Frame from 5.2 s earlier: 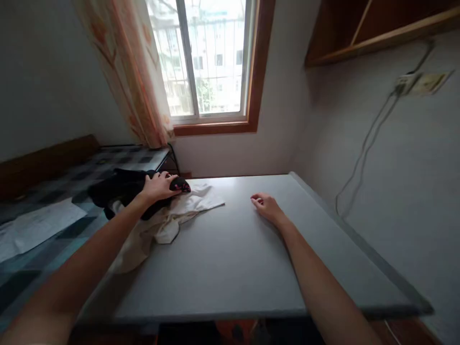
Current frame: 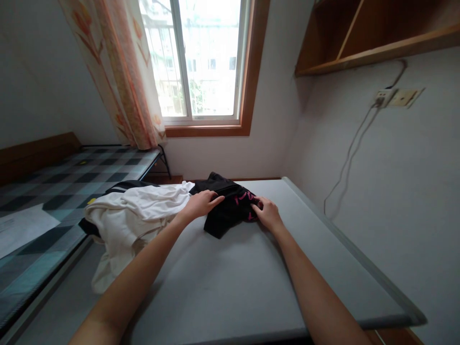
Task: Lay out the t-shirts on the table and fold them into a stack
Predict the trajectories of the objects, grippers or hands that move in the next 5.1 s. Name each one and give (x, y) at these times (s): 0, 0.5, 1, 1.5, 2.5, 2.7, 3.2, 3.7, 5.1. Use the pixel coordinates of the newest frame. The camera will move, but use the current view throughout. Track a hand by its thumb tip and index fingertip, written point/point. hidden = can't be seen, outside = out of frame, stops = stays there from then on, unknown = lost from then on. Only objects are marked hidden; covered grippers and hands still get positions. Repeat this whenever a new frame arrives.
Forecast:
black t-shirt with pink lettering: (226, 204) (220, 209) (237, 206) (238, 205) (212, 218) (214, 222) (215, 224) (203, 224) (228, 227)
left hand: (223, 199)/(219, 198) (203, 175)/(208, 177) (237, 222)/(240, 202) (228, 201)/(227, 190) (186, 168)/(190, 162) (203, 190)/(204, 183) (205, 196)/(204, 194) (147, 199)/(153, 200) (178, 232)/(181, 211)
right hand: (252, 204)/(251, 200) (245, 204)/(244, 208) (266, 193)/(261, 188) unknown

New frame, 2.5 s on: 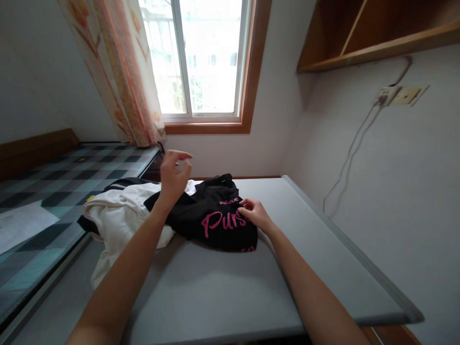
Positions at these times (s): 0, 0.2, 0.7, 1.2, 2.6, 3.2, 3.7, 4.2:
black t-shirt with pink lettering: (212, 216) (214, 220) (215, 222) (203, 223) (228, 225) (224, 214) (219, 228) (227, 221)
left hand: (185, 165)/(190, 160) (203, 188)/(204, 181) (205, 194)/(204, 192) (146, 196)/(152, 198) (178, 230)/(181, 209) (154, 190)/(158, 189) (153, 197)/(163, 185) (163, 206)/(167, 202)
right hand: (237, 208)/(240, 209) (234, 209)/(241, 220) (238, 206)/(236, 206) (240, 197)/(235, 196) (274, 222)/(267, 203) (257, 200)/(257, 200) (245, 254)/(228, 218) (248, 200)/(246, 204)

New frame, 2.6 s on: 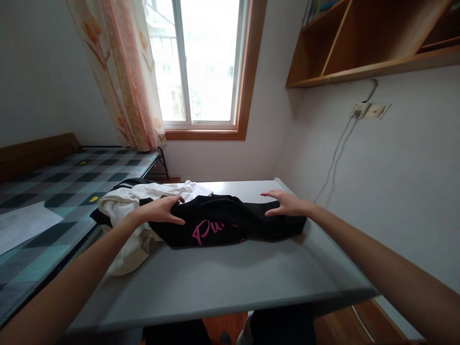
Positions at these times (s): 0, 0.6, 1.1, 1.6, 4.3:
black t-shirt with pink lettering: (226, 218) (223, 208) (218, 220) (226, 214) (220, 194)
left hand: (183, 222)/(185, 205) (163, 187)/(166, 186) (162, 192)/(170, 183) (170, 201)/(173, 198) (187, 169)/(187, 164)
right hand: (266, 215)/(260, 200) (251, 195)/(251, 196) (241, 242)/(226, 213) (243, 196)/(242, 200) (255, 186)/(251, 179)

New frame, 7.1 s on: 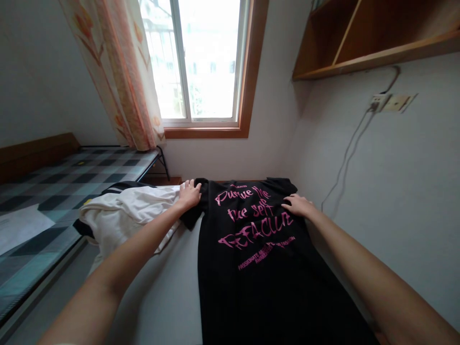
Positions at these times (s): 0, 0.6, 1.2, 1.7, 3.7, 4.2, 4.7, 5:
left hand: (201, 193)/(200, 184) (170, 164)/(174, 161) (191, 228)/(206, 222) (201, 224)/(199, 211) (212, 215)/(214, 206) stops
right hand: (281, 203)/(282, 200) (287, 205)/(284, 201) (292, 206)/(297, 203) (295, 213)/(291, 214) (296, 192)/(299, 186) unknown

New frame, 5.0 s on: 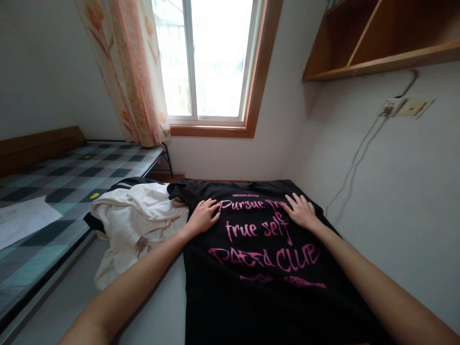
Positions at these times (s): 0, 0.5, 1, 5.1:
black t-shirt with pink lettering: (264, 256) (265, 256) (264, 258) (278, 265)
left hand: (220, 214)/(221, 205) (220, 214)/(222, 206) (219, 213)/(221, 213) (205, 234)/(206, 227)
right hand: (283, 203)/(286, 195) (274, 212)/(273, 203) (282, 216)/(281, 208) unknown

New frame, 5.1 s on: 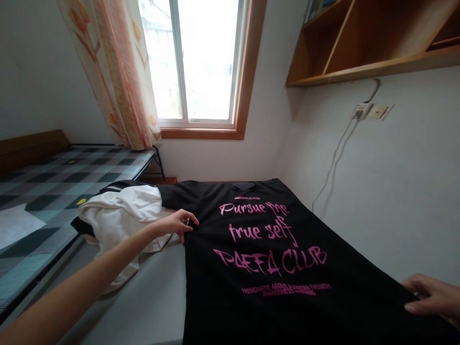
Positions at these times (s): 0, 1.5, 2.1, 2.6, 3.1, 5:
left hand: (197, 232)/(198, 226) (176, 189)/(173, 189) (178, 186)/(175, 187) (182, 188)/(181, 180) (165, 181)/(161, 178) (211, 220)/(215, 215)

